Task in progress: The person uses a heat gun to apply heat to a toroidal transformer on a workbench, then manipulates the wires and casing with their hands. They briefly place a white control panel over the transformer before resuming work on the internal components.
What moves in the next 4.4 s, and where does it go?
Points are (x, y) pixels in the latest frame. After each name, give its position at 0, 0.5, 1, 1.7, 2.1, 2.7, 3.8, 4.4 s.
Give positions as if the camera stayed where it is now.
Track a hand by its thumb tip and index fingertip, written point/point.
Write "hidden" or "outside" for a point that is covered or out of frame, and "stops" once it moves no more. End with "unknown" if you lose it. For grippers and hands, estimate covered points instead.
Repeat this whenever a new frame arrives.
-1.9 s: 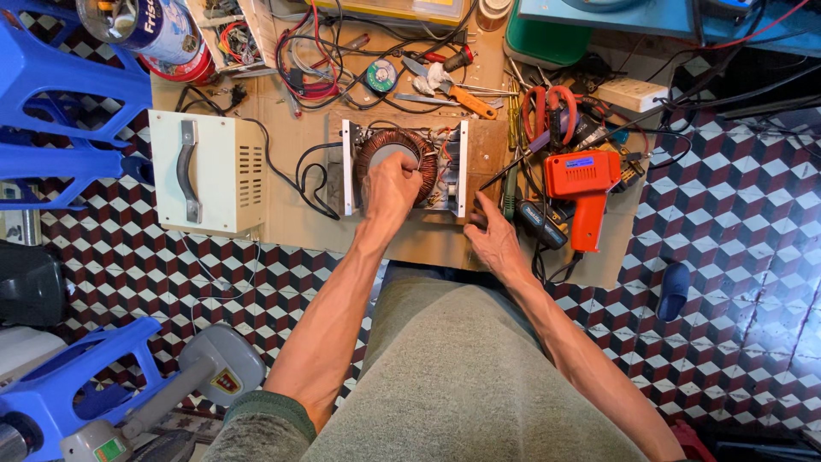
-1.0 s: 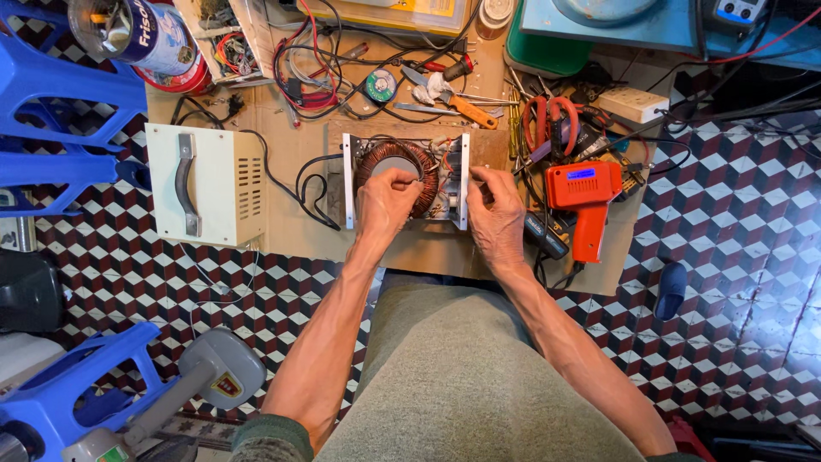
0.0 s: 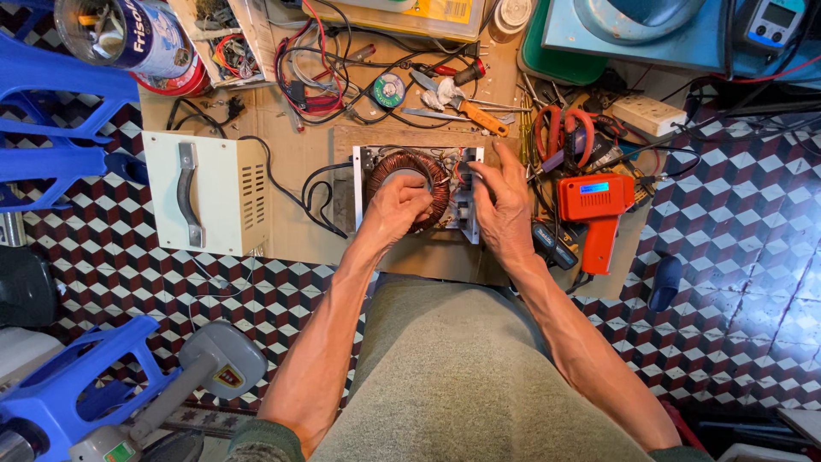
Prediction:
left hand: (427, 197)/(424, 183) (431, 201)/(433, 189) (437, 205)/(435, 191) (436, 200)/(434, 188) (421, 195)/(425, 187) (438, 200)/(434, 192) (440, 193)/(437, 188) (434, 243)/(437, 249)
right hand: (478, 184)/(473, 165) (454, 189)/(448, 172) (456, 188)/(447, 173) (461, 190)/(446, 169) (492, 176)/(491, 148) (490, 215)/(492, 190) (492, 219)/(494, 194) (557, 231)/(561, 213)

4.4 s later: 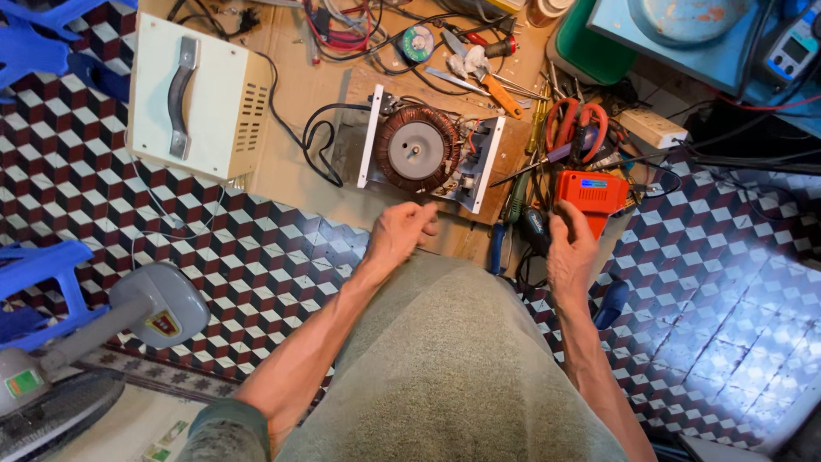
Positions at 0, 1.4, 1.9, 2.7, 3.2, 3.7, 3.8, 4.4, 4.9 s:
orange soldering gun: (591, 196) (518, 272) (489, 273) (483, 260) stops
left hand: (432, 208)/(432, 216) (452, 191)/(455, 193) (458, 197)/(461, 201) stops
right hand: (555, 216)/(561, 201) (492, 299)/(492, 280) (477, 299)/(475, 289) (452, 274)/(468, 264) (454, 273)/(466, 267) (450, 276)/(464, 266) (451, 275)/(463, 266) (449, 273)/(460, 269) (448, 275)/(458, 270)

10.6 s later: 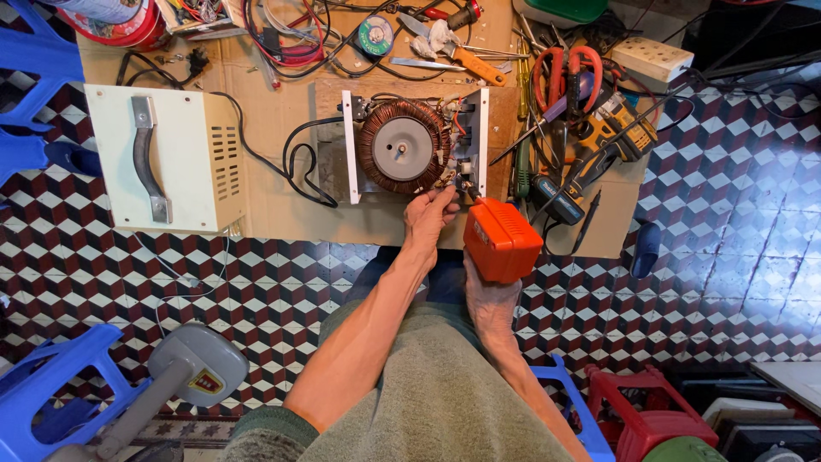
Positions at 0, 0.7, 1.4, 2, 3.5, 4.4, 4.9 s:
orange soldering gun: (502, 241) (501, 240) (504, 236) (505, 239) (523, 280) (571, 191) (569, 195)
open chassis with toroidal transformer: (413, 145) (413, 145) (413, 145) (413, 145) (413, 145) (413, 145) (424, 130)
left hand: (450, 189)/(453, 193) (450, 189)/(453, 194) (454, 190)/(457, 195) (452, 188)/(448, 192) (444, 200)/(445, 204) (427, 179)/(429, 178) (371, 114)/(335, 88)
right hand: (473, 267)/(469, 250) (465, 260)/(474, 250) (465, 251)/(472, 249) (470, 260)/(474, 246) (490, 296)/(511, 266) (530, 216)/(525, 220) (527, 216)/(525, 216)

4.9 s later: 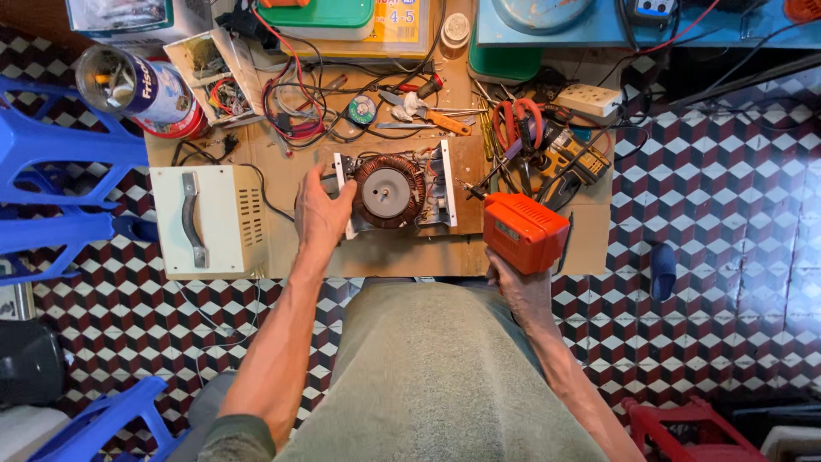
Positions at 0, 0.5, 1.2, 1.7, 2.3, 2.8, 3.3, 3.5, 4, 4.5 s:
orange soldering gun: (525, 232) (535, 245) (530, 236) (538, 251) (540, 241) (481, 208) (449, 183) (443, 183) (437, 180) (431, 185)
left hand: (351, 182)/(322, 165) (363, 196)/(364, 198) (382, 226)/(383, 240) (425, 131)/(419, 119) (360, 145)/(356, 143) (359, 184)/(352, 177) (378, 181)/(384, 177) stops
right hand: (490, 254)/(491, 254) (494, 251)/(496, 245) (487, 245)/(489, 242) (494, 254)/(497, 249) (496, 249)/(498, 247) (453, 233)/(460, 223) (434, 213)/(444, 202) (428, 211)/(434, 197) (423, 209)/(429, 194) (423, 213)/(426, 197)

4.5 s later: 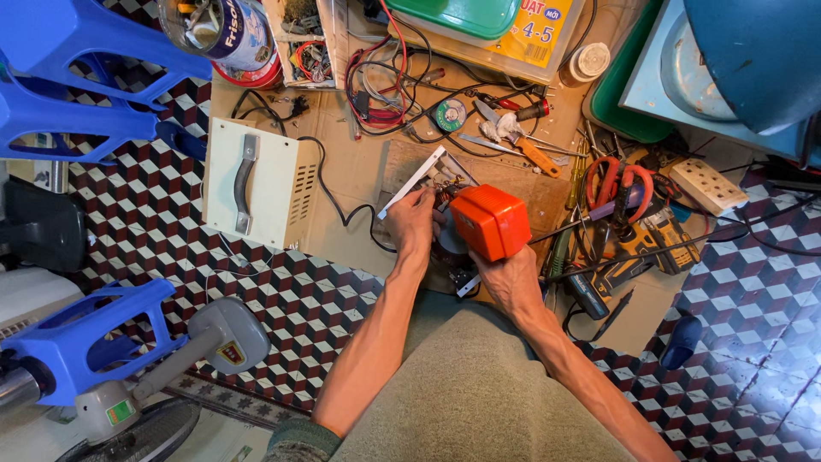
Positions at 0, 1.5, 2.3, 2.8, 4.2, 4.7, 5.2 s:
orange soldering gun: (489, 222) (483, 211) (496, 203) (532, 216) (556, 226) (558, 230) (565, 240)
left hand: (432, 191)/(437, 189) (432, 190)/(439, 191) (436, 192)/(445, 192) (437, 191)/(443, 189) (445, 179)/(457, 191) (465, 181)/(452, 180) (461, 173)/(459, 166)
right hand: (471, 249)/(479, 232) (463, 238)/(469, 227) (474, 237)/(489, 233) (494, 243)/(511, 231) (514, 245)/(529, 235) (515, 249)/(528, 238) (522, 256)/(531, 249)

